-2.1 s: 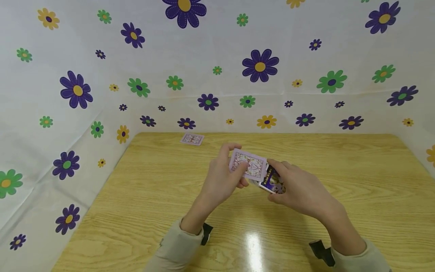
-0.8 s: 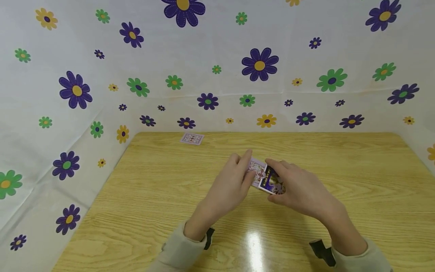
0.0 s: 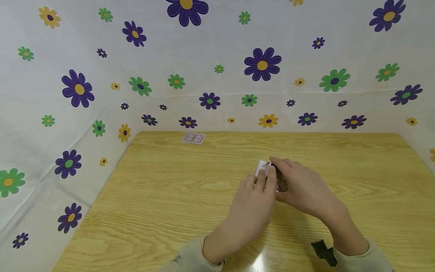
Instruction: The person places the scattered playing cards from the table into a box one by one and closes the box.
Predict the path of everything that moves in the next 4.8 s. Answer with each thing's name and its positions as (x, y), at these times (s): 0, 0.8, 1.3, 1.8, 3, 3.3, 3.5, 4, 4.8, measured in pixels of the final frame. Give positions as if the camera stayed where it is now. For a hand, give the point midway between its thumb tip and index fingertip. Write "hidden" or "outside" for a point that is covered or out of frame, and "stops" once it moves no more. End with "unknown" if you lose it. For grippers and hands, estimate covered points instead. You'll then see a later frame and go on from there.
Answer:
pink-backed playing card: (194, 138) (194, 138) (195, 139) (195, 139) (201, 161) (208, 166) (214, 168) (221, 164) (242, 149)
left hand: (264, 177) (258, 166) (201, 140) (188, 142) (191, 160) (198, 163) (202, 166) (209, 159) (225, 143)

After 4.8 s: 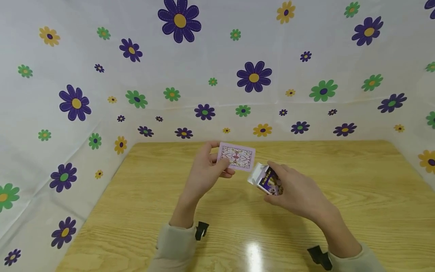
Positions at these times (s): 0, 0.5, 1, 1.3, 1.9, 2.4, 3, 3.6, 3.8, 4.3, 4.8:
purple playing card box: (271, 182) (269, 184) (270, 184) (269, 185) (269, 185) (269, 185) (269, 184) (270, 185) (270, 184) (270, 184) (272, 167)
pink-backed playing card: (236, 157) (245, 166) (244, 169) (248, 171) (251, 172) (254, 172) (256, 172) (257, 174) (259, 174) (259, 176) hidden
left hand: (219, 152) (230, 157) (230, 158) (234, 159) (238, 163) (243, 165) (247, 168) (249, 172) (251, 174) (253, 177) (250, 164)
right hand: (257, 178) (254, 179) (254, 179) (254, 180) (254, 180) (254, 180) (255, 180) (254, 180) (255, 180) (255, 180) (258, 164)

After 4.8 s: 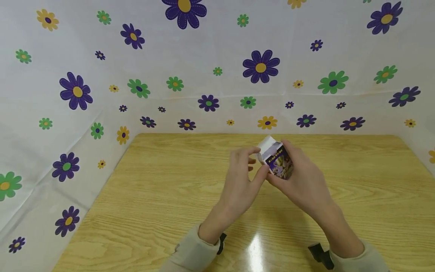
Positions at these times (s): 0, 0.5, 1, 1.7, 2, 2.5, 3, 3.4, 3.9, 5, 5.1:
purple playing card box: (278, 162) (261, 166) (263, 168) (264, 169) (263, 173) (265, 180) stops
left hand: (255, 158) (245, 149) (243, 151) (246, 152) (245, 154) (246, 153) (251, 155) (256, 161) stops

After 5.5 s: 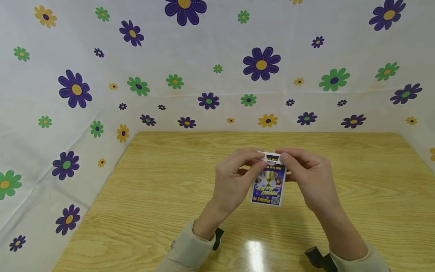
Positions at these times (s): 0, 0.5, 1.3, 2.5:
purple playing card box: (268, 180) (266, 181) (263, 179) (257, 158)
left hand: (256, 160) (252, 156) (248, 156) (241, 146)
right hand: (269, 152) (267, 155) (261, 158) (255, 147)

